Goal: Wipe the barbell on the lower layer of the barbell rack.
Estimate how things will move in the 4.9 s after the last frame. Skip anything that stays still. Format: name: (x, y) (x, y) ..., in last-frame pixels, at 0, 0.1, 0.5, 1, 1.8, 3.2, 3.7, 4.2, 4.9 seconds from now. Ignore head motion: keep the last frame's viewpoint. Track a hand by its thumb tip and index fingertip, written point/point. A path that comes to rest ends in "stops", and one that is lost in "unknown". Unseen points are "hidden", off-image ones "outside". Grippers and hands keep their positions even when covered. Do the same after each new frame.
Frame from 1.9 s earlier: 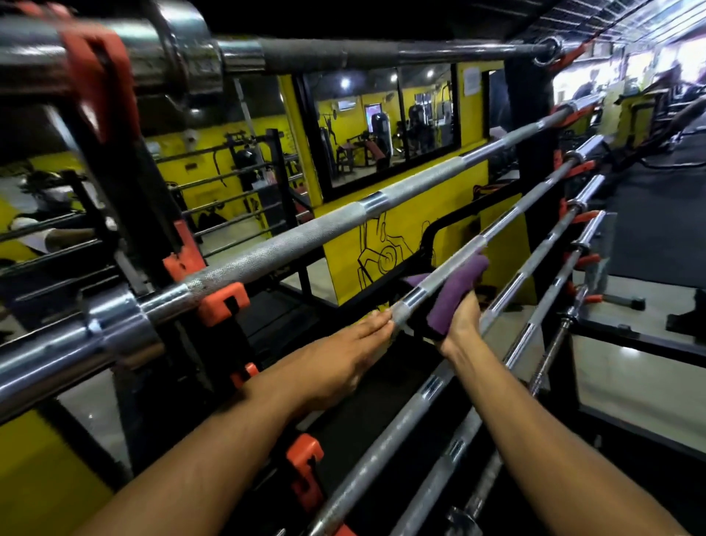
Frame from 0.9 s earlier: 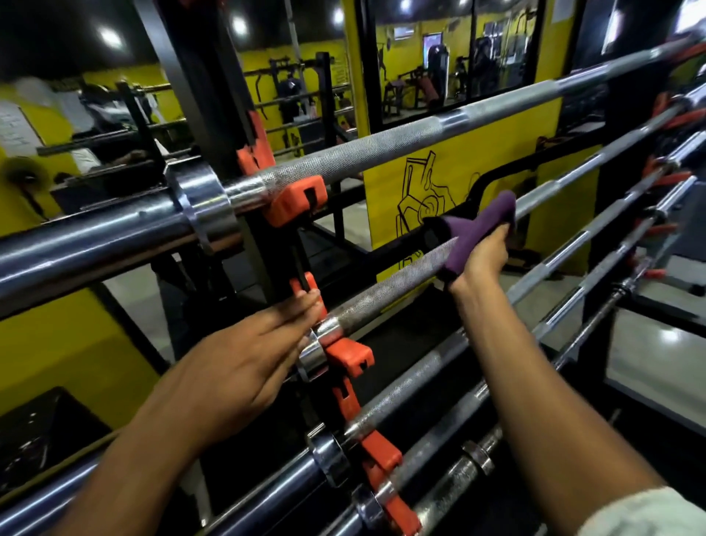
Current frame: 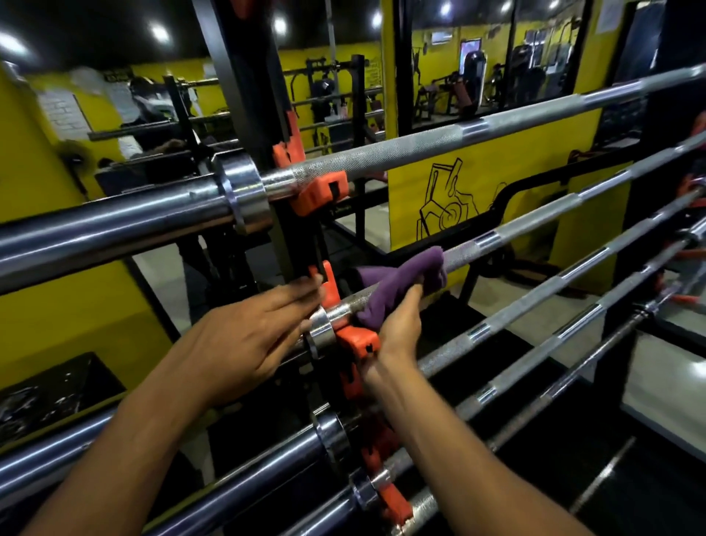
purple cleaning cloth: (397, 283) (402, 283) (396, 282) (402, 320) (347, 319) (287, 446) (286, 443) (286, 441) (210, 366)
left hand: (304, 329)/(326, 291) (289, 335)/(310, 292) (271, 354)/(285, 301) (254, 363)/(277, 324) (208, 392)/(234, 337) (118, 445)/(167, 368) (135, 430)/(166, 367) (134, 417)/(165, 361) (18, 527)/(66, 430)
right hand: (409, 275)/(371, 283) (436, 261)/(401, 273) (417, 270)/(397, 281) (400, 298)/(401, 303) (353, 337)/(369, 314) (312, 415)/(312, 390) unknown

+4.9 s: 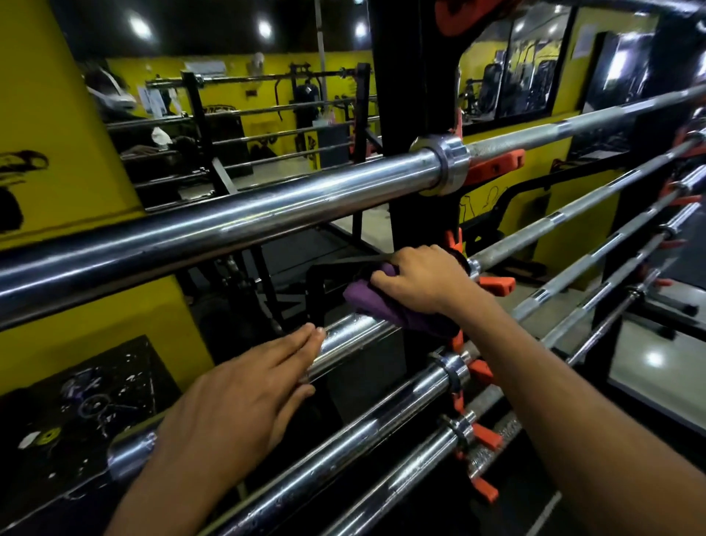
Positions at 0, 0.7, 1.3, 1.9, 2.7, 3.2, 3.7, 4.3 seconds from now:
purple cleaning cloth: (388, 303) (396, 296) (398, 297) (342, 316) (351, 323) (326, 321) (426, 444) outside
left hand: (316, 402)/(322, 339) (307, 391)/(318, 331) (312, 384)/(329, 317) (269, 404)/(285, 338) (252, 410)/(267, 352) (258, 405)/(273, 348) (353, 488)/(357, 392) outside/(463, 534)
right hand: (373, 269)/(399, 282) (359, 280)/(383, 282) (372, 270)/(399, 277) (342, 308)/(347, 297) (309, 306)/(340, 302) (321, 301)/(342, 306) (428, 410)/(407, 399) (511, 529)/outside

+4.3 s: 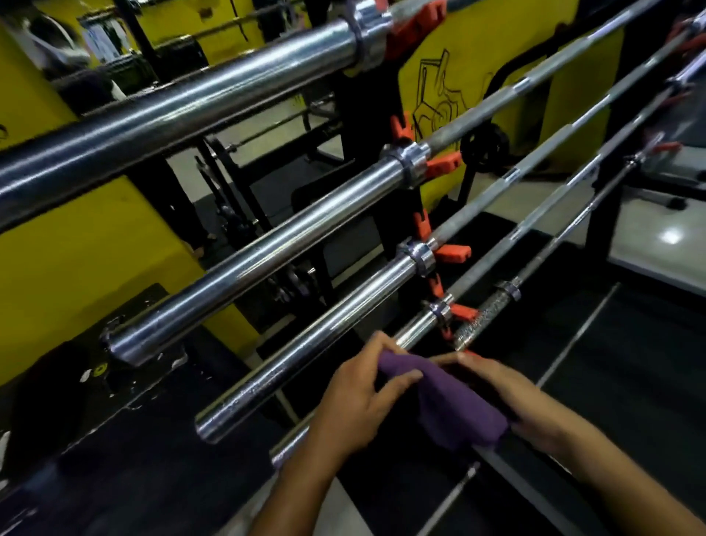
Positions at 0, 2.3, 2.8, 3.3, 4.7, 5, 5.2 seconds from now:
purple cleaning cloth: (447, 400) hidden hidden (303, 238) hidden (152, 388) (188, 280)
left hand: (420, 372)/(405, 362) (187, 297)/(213, 242) (183, 292)/(220, 238) (106, 263)/(131, 236) outside/(12, 120) outside/(21, 117) outside/(24, 118)

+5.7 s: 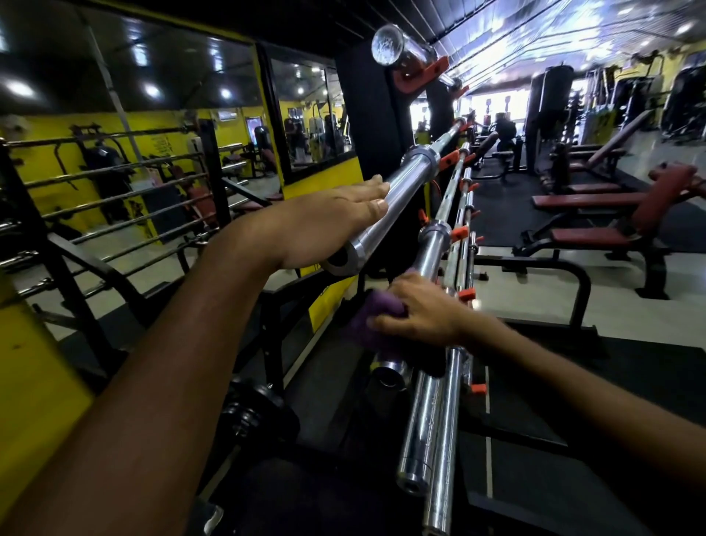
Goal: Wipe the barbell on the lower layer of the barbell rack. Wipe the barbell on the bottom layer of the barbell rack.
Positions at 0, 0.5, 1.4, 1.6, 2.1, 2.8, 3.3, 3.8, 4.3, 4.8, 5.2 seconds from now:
purple cleaning cloth: (381, 320) (417, 292) (370, 347) (393, 374) outside outside outside outside outside outside (677, 244)
left hand: (382, 202)/(388, 181) (380, 201)/(388, 181) (382, 205)/(389, 183) (386, 201)/(395, 180) (659, 327)/(642, 272) outside outside outside outside outside (678, 244)/(670, 250)
right hand: (367, 321)/(390, 321) (384, 276)/(413, 283) (358, 371)/(368, 350) (400, 414)/(362, 373) outside outside outside outside outside outside (681, 242)/(671, 236)

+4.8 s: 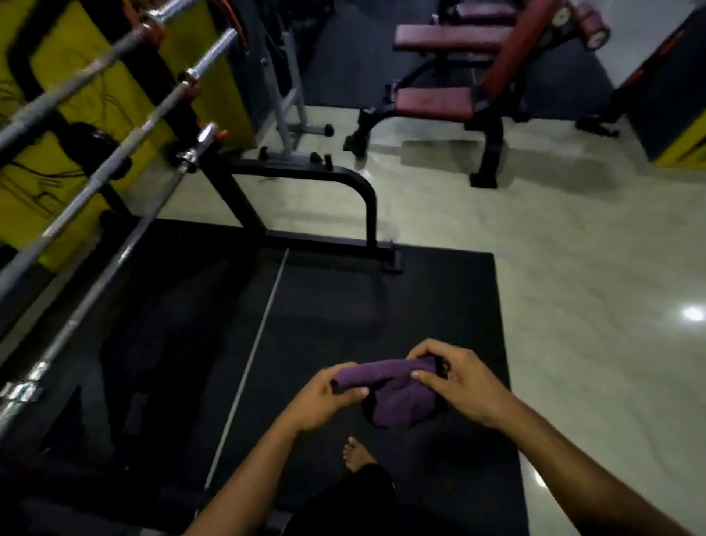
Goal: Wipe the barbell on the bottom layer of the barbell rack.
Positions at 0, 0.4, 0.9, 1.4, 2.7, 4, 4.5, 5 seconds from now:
purple cleaning cloth: (393, 389) (316, 245) (268, 140) (215, 84) outside outside outside outside
left hand: (362, 386)/(367, 364) (314, 248)/(310, 253) (257, 155)/(250, 157) (196, 78)/(194, 72) (189, 2)/outside (185, 18)/outside outside (166, 33)/(163, 15)
right hand: (411, 368)/(406, 357) (319, 244)/(310, 229) (271, 111)/(259, 102) (230, 64)/(221, 60) outside outside outside outside/(182, 0)

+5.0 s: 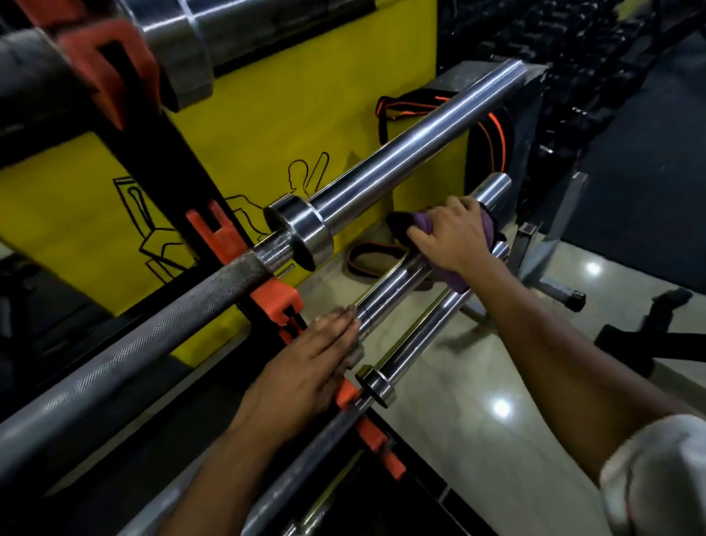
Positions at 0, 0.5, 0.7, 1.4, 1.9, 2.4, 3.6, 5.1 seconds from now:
purple cleaning cloth: (443, 241) (411, 256) (433, 251) (368, 298) (391, 283) (360, 302) (435, 343) (470, 241)
left hand: (343, 360)/(354, 317) (347, 359)/(354, 315) (344, 362)/(355, 317) (290, 407)/(322, 348) (308, 393)/(324, 346) (306, 393)/(325, 346) (445, 331)/(439, 325) (415, 289)/(432, 240)
right hand: (404, 230)/(418, 241) (391, 268)/(394, 251) (422, 249)/(417, 230) (352, 308)/(355, 287) (366, 281)/(376, 278) (345, 313)/(335, 300) (525, 335)/(497, 335) (477, 223)/(462, 222)

